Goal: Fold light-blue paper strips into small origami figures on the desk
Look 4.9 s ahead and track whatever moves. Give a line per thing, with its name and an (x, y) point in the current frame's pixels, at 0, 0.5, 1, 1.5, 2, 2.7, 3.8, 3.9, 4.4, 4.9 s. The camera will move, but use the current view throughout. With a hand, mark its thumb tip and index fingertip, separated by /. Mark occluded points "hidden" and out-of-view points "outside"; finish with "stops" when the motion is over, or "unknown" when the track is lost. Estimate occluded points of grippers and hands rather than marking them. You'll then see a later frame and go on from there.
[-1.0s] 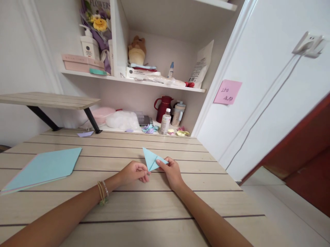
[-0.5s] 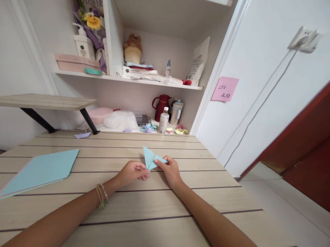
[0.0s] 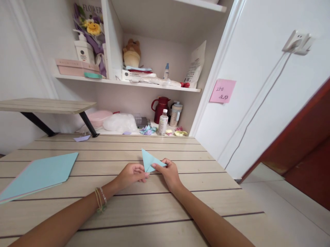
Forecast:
folded light-blue origami paper: (150, 161) (148, 161) (148, 160) (148, 159) (147, 161) (146, 163) (145, 155) (147, 159) (150, 167) (150, 168)
left hand: (149, 175)/(147, 177) (149, 173)/(146, 178) (147, 171)/(147, 174) (148, 172)/(146, 175) (149, 173)/(148, 175) (149, 175)/(148, 177) (142, 160)/(141, 167) (142, 161)/(141, 168) (144, 164)/(142, 170) (145, 165)/(144, 172)
right hand: (154, 166)/(163, 169) (154, 166)/(162, 168) (151, 170)/(159, 153) (152, 169)/(158, 154) (151, 170)/(155, 156) (150, 171)/(155, 159) (160, 159)/(158, 164) (160, 159)/(156, 165) (154, 168)/(147, 166) (156, 168)/(148, 173)

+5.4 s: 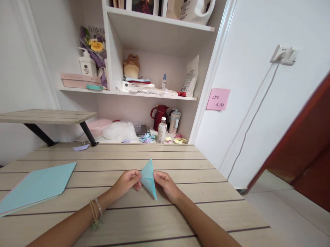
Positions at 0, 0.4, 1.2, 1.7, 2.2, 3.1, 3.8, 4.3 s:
folded light-blue origami paper: (148, 178) (149, 180) (151, 194) (145, 179) (150, 176) (148, 182) (147, 179) (141, 176)
left hand: (143, 176)/(141, 182) (142, 175)/(142, 183) (145, 182)/(144, 187) (141, 173)/(141, 177) (146, 186)/(146, 186) (143, 176)/(140, 181) (143, 177)/(143, 177) (140, 172)/(141, 173)
right hand: (155, 175)/(147, 182) (151, 183)/(149, 172) (150, 185)/(145, 183) (152, 176)/(151, 170) (153, 176)/(154, 167) (148, 183)/(147, 180) (152, 176)/(153, 182) (146, 193)/(148, 167)

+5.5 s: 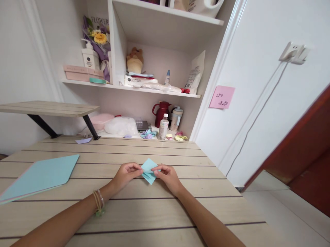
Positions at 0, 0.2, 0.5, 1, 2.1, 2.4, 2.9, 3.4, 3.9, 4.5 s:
folded light-blue origami paper: (148, 171) (150, 173) (150, 180) (149, 184) (149, 182) (149, 181) (149, 180) (148, 177) (152, 173) (146, 161)
left hand: (144, 172)/(142, 172) (144, 174)/(144, 173) (146, 177)/(145, 175) (147, 175)/(148, 169) (148, 181)/(146, 169) (148, 182)/(145, 168) (149, 181)/(145, 168) (148, 177)/(144, 166) (146, 174)/(147, 164) (140, 166)/(139, 161)
right hand: (155, 173)/(153, 172) (155, 170)/(156, 174) (153, 169)/(157, 177) (151, 170)/(152, 175) (150, 174)/(152, 175) (150, 173)/(151, 174) (150, 172)/(155, 167) (150, 171)/(153, 169) (156, 167)/(155, 165) (151, 171)/(151, 167)

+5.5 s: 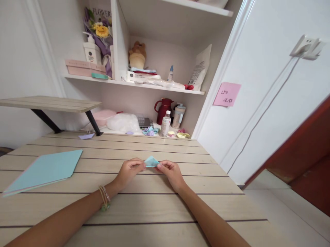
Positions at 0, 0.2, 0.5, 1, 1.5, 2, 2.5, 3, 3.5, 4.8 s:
folded light-blue origami paper: (151, 163) (152, 163) (151, 166) (148, 167) (150, 164) (148, 168) (149, 166) (151, 170) (152, 168) (149, 173)
left hand: (146, 167)/(147, 168) (148, 168)/(148, 163) (150, 173)/(149, 163) (150, 173)/(149, 165) (148, 171)/(148, 165) (147, 165)/(146, 165) (148, 165)/(146, 168) (150, 173)/(147, 171) (149, 168)/(147, 165) (148, 169)/(148, 165)
right hand: (159, 167)/(158, 167) (159, 165)/(159, 166) (156, 168)/(157, 162) (153, 169)/(155, 163) (158, 164)/(156, 164) (157, 165)/(154, 160) (154, 168)/(152, 165) (153, 173)/(151, 167) (155, 171)/(154, 172) (152, 172)/(151, 166)

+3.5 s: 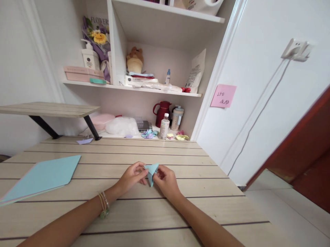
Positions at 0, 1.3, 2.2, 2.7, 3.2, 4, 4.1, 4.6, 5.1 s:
left hand: (148, 172)/(146, 169) (148, 173)/(147, 169) (148, 176)/(145, 172) (147, 173)/(146, 167) (147, 173)/(148, 167) (148, 177)/(144, 175) (149, 179)/(147, 175) (147, 174)/(147, 176) (147, 173)/(148, 169)
right hand: (154, 175)/(153, 176) (151, 176)/(150, 170) (155, 172)/(154, 171) (154, 173)/(153, 168) (157, 169)/(155, 167) (154, 173)/(154, 167) (154, 172)/(155, 168) (156, 171)/(153, 169) (155, 172)/(155, 164)

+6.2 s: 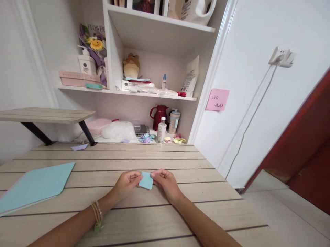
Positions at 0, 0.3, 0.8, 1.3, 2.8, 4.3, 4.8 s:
left hand: (145, 178)/(145, 180) (145, 180)/(146, 173) (146, 184)/(147, 179) (146, 181)/(148, 180) (145, 178)/(144, 180) (145, 178)/(145, 171) (145, 179)/(146, 177)

